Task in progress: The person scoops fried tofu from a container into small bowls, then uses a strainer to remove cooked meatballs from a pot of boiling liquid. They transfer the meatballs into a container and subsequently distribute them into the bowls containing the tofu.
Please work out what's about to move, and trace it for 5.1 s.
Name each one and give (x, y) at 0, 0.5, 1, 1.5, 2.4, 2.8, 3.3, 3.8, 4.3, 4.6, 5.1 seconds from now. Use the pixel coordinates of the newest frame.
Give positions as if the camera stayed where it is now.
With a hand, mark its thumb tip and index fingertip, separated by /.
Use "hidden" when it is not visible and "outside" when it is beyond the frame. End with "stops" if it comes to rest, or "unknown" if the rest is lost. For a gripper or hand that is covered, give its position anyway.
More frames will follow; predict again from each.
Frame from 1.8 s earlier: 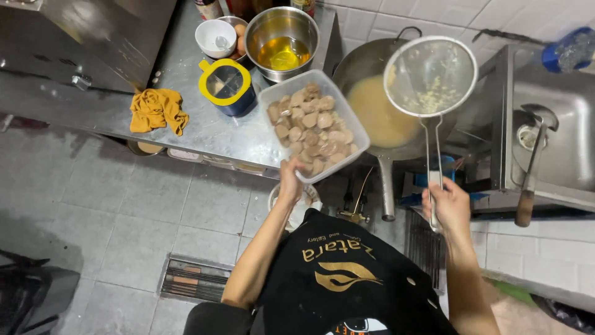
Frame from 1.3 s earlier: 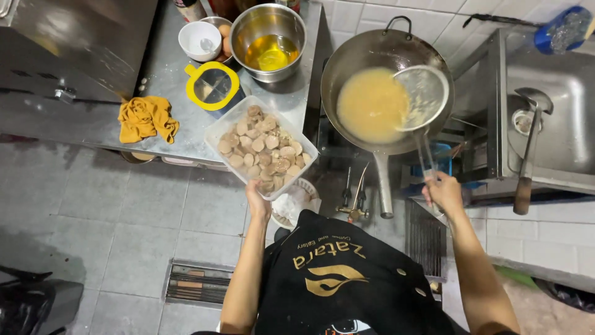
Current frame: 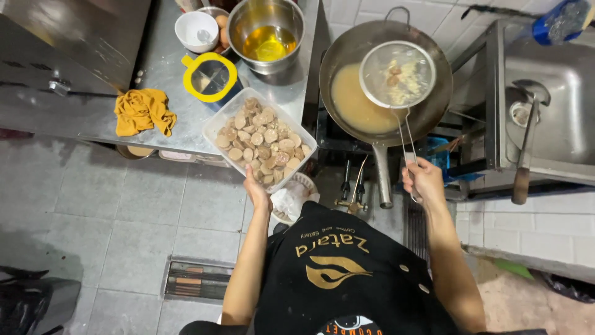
clear plastic container of sliced meatballs: (259, 140) (269, 137) (328, 120) (328, 118) (271, 161) (274, 148) (274, 143) (273, 143) (271, 142) (267, 159) (234, 227)
long-handled wire mesh strainer: (398, 75) (401, 73) (347, 65) (403, 51) (377, 87) (416, 70) (411, 58) (412, 45) (434, 48) (402, 34) (241, 21)
left hand: (248, 159)/(251, 167) (267, 175)/(262, 174) (304, 148)/(307, 153) (306, 152)/(308, 156) (269, 199)/(271, 195) (269, 188)/(270, 185) (272, 179)/(272, 180) (272, 176)/(275, 179) (264, 177)/(266, 181) (261, 195)/(263, 195) (246, 274)/(248, 272)
right hand: (409, 162)/(405, 159) (416, 165)/(413, 162) (429, 216)/(433, 197) (433, 190)/(427, 184) (427, 159)/(423, 156) (453, 157)/(455, 151) (455, 160)/(455, 143) (453, 159)/(454, 149) (438, 150)/(439, 152) (406, 132)/(403, 134) (292, 122)/(297, 118)

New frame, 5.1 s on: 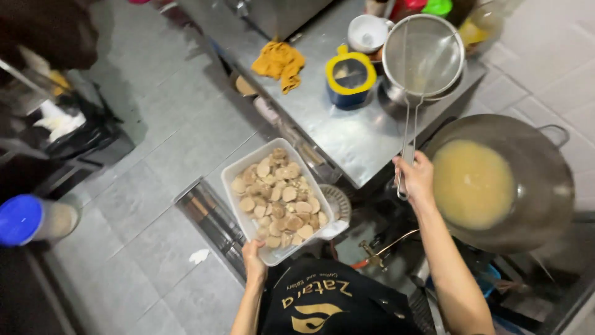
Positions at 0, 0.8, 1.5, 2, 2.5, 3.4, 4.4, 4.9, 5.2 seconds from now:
clear plastic container of sliced meatballs: (278, 201) (101, 221) outside outside outside outside outside outside outside
left hand: (261, 243)/(263, 243) (104, 272)/(108, 268) outside outside outside outside outside outside outside
right hand: (396, 159)/(402, 158) (267, 180)/(264, 185) (64, 155)/(68, 154) outside outside outside outside outside outside

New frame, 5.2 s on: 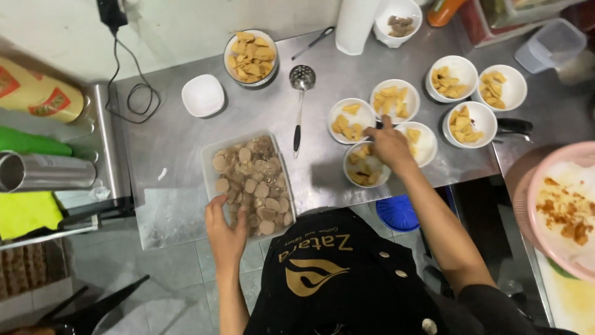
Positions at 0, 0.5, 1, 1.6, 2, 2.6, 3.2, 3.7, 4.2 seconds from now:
clear plastic container of sliced meatballs: (248, 186) (249, 184) (248, 186) (246, 186) (249, 183) (259, 166) (253, 168) stops
perforated ladle with black handle: (300, 100) (300, 100) (300, 100) (303, 93) (307, 68) (303, 171) (304, 170) (294, 153) (300, 156)
white paper bowl with tofu: (351, 121) (325, 121) stops
white paper bowl with tofu: (366, 165) (331, 169) stops
white paper bowl with tofu: (395, 100) (369, 100) stops
white paper bowl with tofu: (416, 144) (376, 148) stops
white paper bowl with tofu: (452, 79) (452, 78) (419, 96) (408, 96) stops
white paper bowl with tofu: (470, 125) (463, 126) (435, 139) (419, 141) stops
white paper bowl with tofu: (502, 87) (503, 85) (471, 99) (455, 113) stops
left hand: (242, 210)/(229, 197) (251, 208)/(241, 196) (254, 208)/(244, 198) (219, 234)/(211, 232) (230, 245)/(221, 231) (260, 229)/(245, 217) (252, 232)/(238, 220) (207, 208)/(186, 211) (207, 204)/(192, 207)
right hand: (371, 149)/(364, 138) (463, 110)/(458, 85) (434, 119)/(431, 112) (295, 138)/(293, 139) (283, 95)/(274, 89) (280, 183)/(272, 178) (281, 170)/(277, 173) (295, 164)/(292, 165) (301, 157)/(297, 159)

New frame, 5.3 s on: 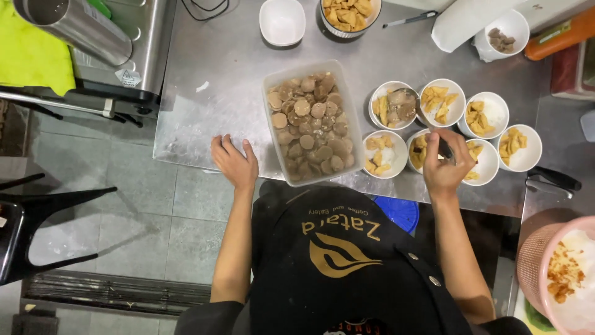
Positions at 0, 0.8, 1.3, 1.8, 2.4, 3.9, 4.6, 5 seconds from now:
perforated ladle with black handle: (420, 121) (435, 109) (364, 112) (343, 142) (367, 131) (421, 149) (333, 145) (342, 128)
right hand: (438, 129)/(434, 132) (432, 142)/(433, 138) (388, 131)/(385, 133) (349, 145)/(349, 147) (398, 134)/(395, 135) (439, 182)/(438, 180) (338, 148)/(337, 147) (371, 124)/(368, 126)

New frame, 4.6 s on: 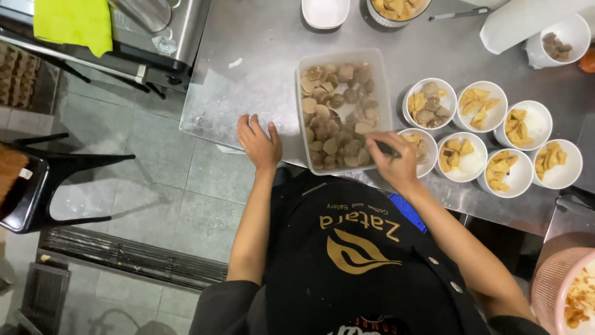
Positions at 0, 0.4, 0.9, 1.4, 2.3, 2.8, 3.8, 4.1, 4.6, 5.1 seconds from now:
perforated ladle with black handle: (363, 136) (376, 118) (473, 121) (529, 115) (365, 109) (376, 107) (519, 108) (381, 105) (382, 111) (456, 117)
right hand: (368, 139)/(366, 138) (408, 118)/(405, 119) (527, 122)/(520, 123) (534, 137)/(533, 133) (370, 129)/(369, 125) (404, 111)/(401, 110) (521, 138)/(518, 135) (387, 134)/(385, 128) (399, 122)/(399, 122) (469, 137)/(468, 135)

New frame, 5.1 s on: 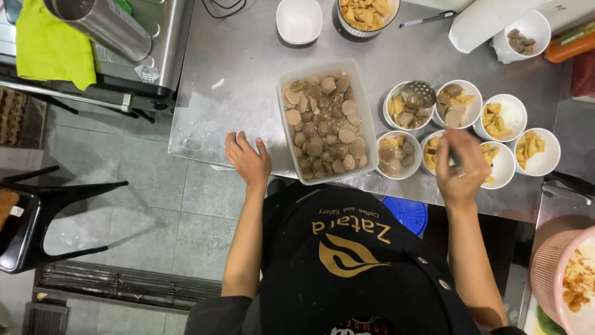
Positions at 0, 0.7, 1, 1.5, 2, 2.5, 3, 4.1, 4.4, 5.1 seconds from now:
perforated ladle with black handle: (431, 117) (355, 147) (368, 140) (406, 133) (491, 164) (464, 162) (490, 168) (433, 174) (437, 170) (461, 169)
white paper bowl with tofu: (398, 154) (398, 154) (398, 154) (398, 154) (398, 154) (398, 154) (398, 154) (409, 157) (410, 152) (410, 152)
left hand: (256, 139)/(243, 133) (258, 139)/(244, 134) (258, 138)/(243, 133) (257, 138)/(243, 132) (261, 137)/(246, 131) (261, 137)/(246, 131) (261, 136)/(246, 131) (398, 171)/(391, 164) (377, 170)/(376, 163) (348, 159)/(353, 147)
right hand: (446, 136)/(445, 134) (361, 163)/(359, 160) (385, 141)/(384, 143) (452, 131)/(448, 134) (542, 179)/(533, 176) (498, 175)/(494, 175) (530, 187)/(528, 194) (433, 194)/(432, 194) (440, 191)/(437, 194) (483, 181)/(481, 185)

